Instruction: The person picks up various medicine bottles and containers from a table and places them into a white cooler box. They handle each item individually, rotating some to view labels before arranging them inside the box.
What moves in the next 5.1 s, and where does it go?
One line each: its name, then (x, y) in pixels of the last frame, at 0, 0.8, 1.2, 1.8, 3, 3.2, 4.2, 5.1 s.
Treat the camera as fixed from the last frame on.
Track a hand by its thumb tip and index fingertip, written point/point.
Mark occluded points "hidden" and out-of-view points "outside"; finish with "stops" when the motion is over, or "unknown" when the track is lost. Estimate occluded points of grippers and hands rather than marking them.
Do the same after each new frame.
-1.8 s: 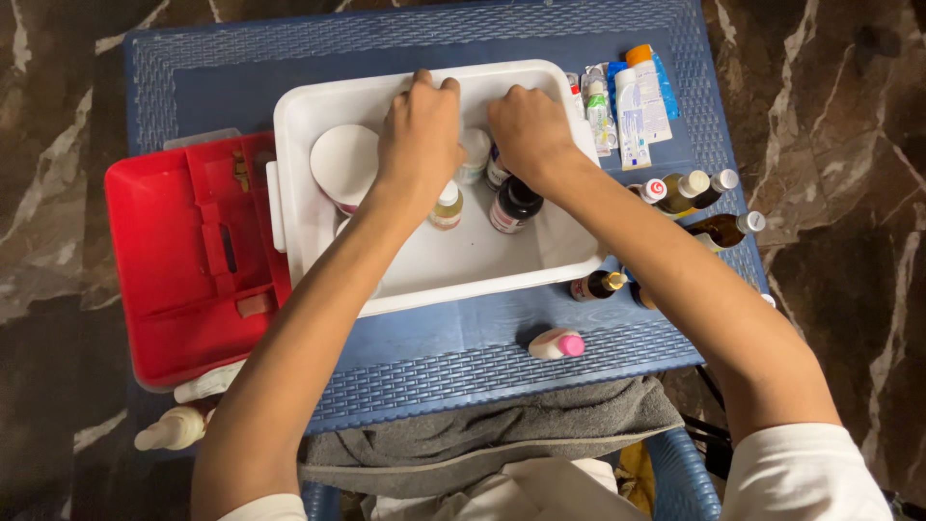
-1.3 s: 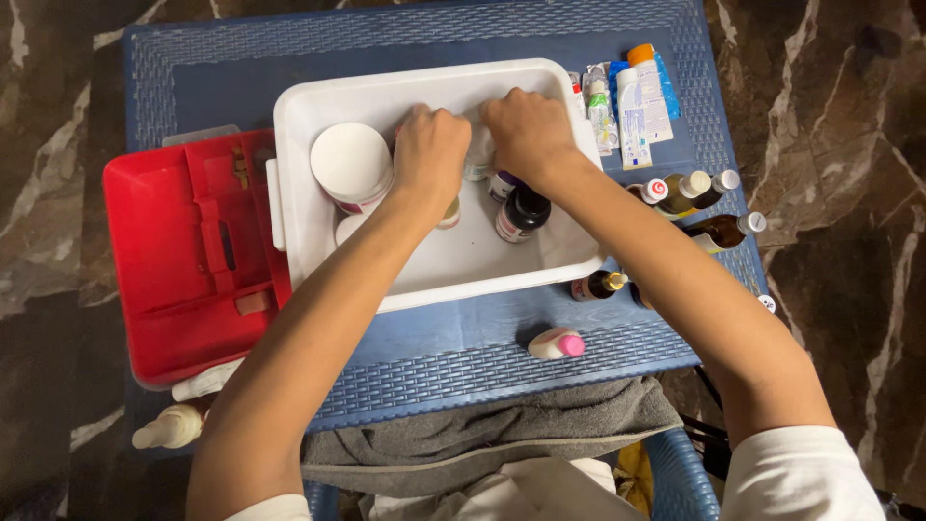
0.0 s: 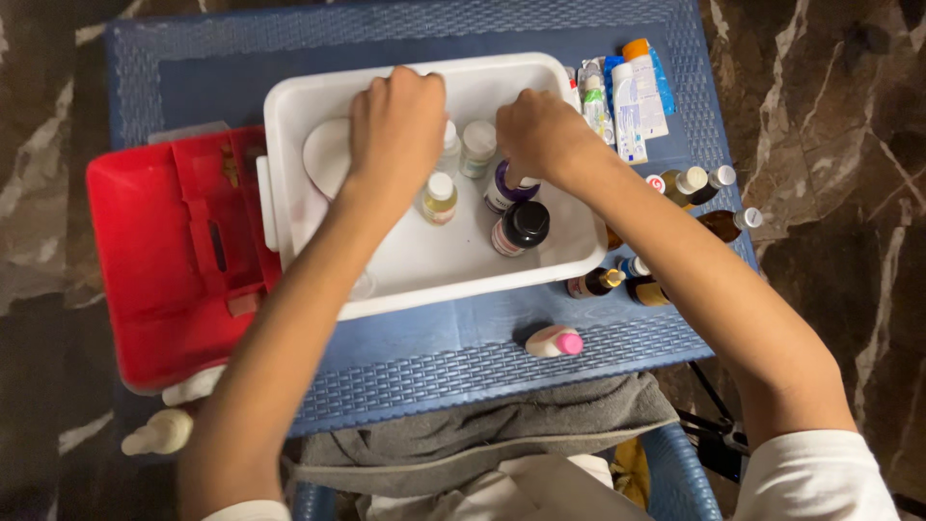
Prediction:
amber syrup bottle with yellow and red label: (650, 291) (650, 291) (650, 291) (650, 291) (650, 291) (650, 291) (689, 298) (766, 253)
small clear bottle with white cap: (360, 284) (428, 203) (473, 150) hidden hidden (525, 131) stops
left hand: (436, 114)/(426, 105) (347, 251)/(358, 238) (473, 134)/(463, 91) (514, 116)/(524, 103) (400, 158)/(387, 125) (421, 140)/(387, 119) (655, 244)/(652, 225) (643, 271)/(686, 157)
right hand: (516, 183)/(521, 151) (502, 173)/(510, 136) (537, 124)/(523, 90) (568, 93)/(565, 58) (497, 154)/(495, 117) (538, 138)/(551, 101) (679, 319)/(691, 263) (784, 228)/(805, 186)

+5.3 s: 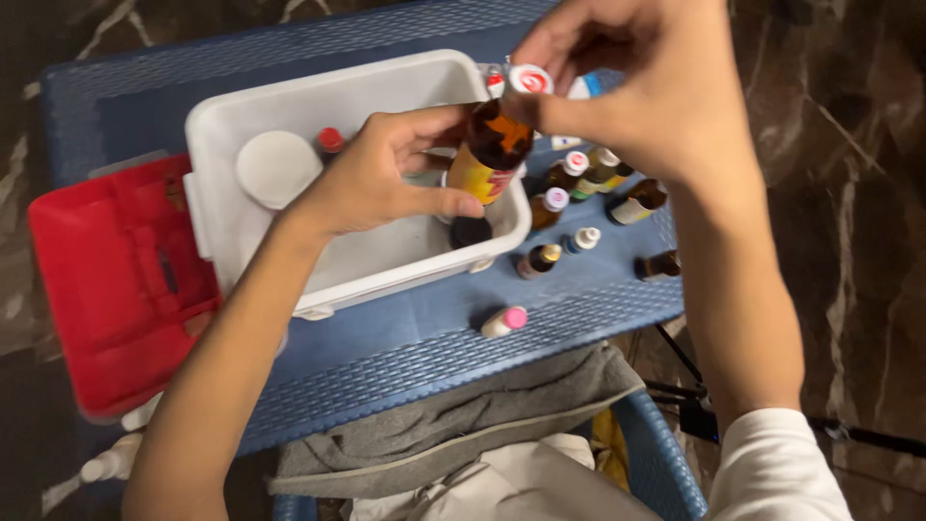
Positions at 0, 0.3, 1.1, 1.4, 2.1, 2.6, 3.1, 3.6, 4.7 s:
amber syrup bottle with yellow and red label: (493, 148) (382, 127) (310, 70) (307, 74) (357, 109) (366, 125) (371, 128) (372, 129) (364, 113)
left hand: (475, 213)/(492, 119) (387, 161)/(396, 105) (312, 84)/(320, 61) (326, 103)/(307, 59) (375, 136)/(364, 85) (390, 149)/(387, 120) (396, 148)/(398, 127) (398, 145)/(396, 127) (390, 136)/(378, 98)
right hand: (531, 94)/(536, 60) (395, 47)/(385, 14) (360, 136)/(334, 47) (351, 150)/(325, 52) (376, 30)/outside (379, 58)/(359, 30) (386, 63)/(363, 39) (379, 55)/(369, 34) (397, 57)/outside

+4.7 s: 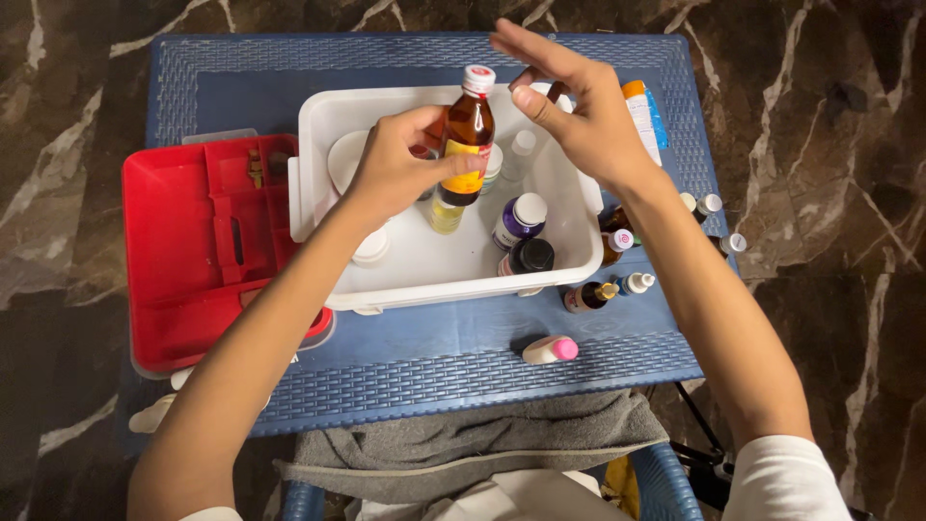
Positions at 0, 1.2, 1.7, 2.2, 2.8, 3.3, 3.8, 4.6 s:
amber syrup bottle with yellow and red label: (467, 142) (464, 118) (466, 121) (466, 123) (468, 111) (456, 105) (489, 94) (514, 99)
left hand: (481, 166)/(472, 129) (434, 129)/(463, 87) (438, 136)/(459, 92) (442, 140)/(460, 88) (458, 151)/(449, 79) (465, 143)/(450, 91) (435, 107)/(431, 63) (372, 70)/(392, 77)
right hand: (512, 98)/(504, 36) (470, 213)/(483, 109) (473, 213)/(485, 108) (475, 210)/(484, 111) (496, 168)/(497, 106) (465, 186)/(474, 108) (491, 171)/(489, 107) (512, 170)/(514, 110)

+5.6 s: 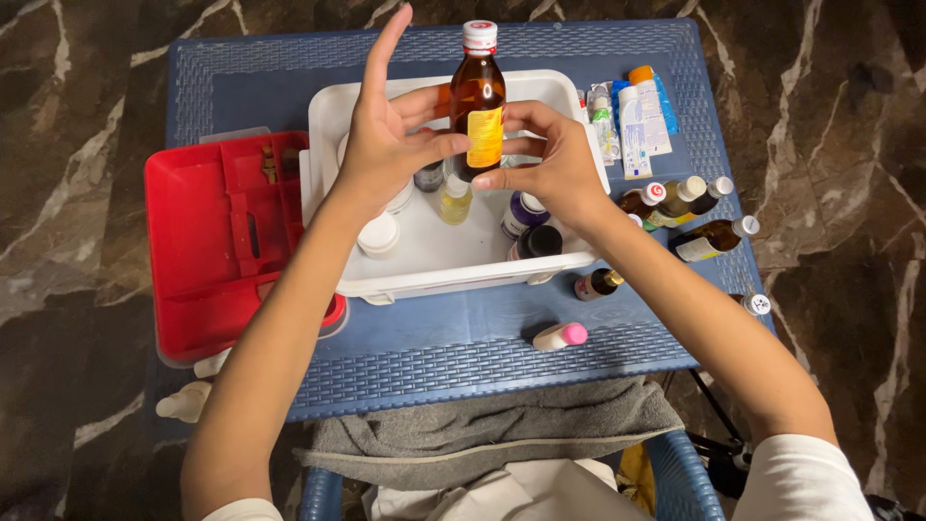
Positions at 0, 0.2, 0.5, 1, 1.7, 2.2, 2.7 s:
amber syrup bottle with yellow and red label: (477, 110) (472, 115) (458, 107) (450, 159) (434, 170) (422, 180) (422, 197)
left hand: (467, 144)/(399, 16) (468, 149)/(393, 14) (457, 142)/(376, 15) (446, 188)/(411, 60) (440, 196)/(413, 74) (420, 211)/(416, 96) (421, 219)/(425, 135)
right hand: (480, 189)/(489, 119) (479, 194)/(486, 118) (487, 193)/(486, 108) (512, 119)/(511, 56) (467, 146)/(450, 105) (495, 152)/(490, 112) (499, 163)/(494, 128)

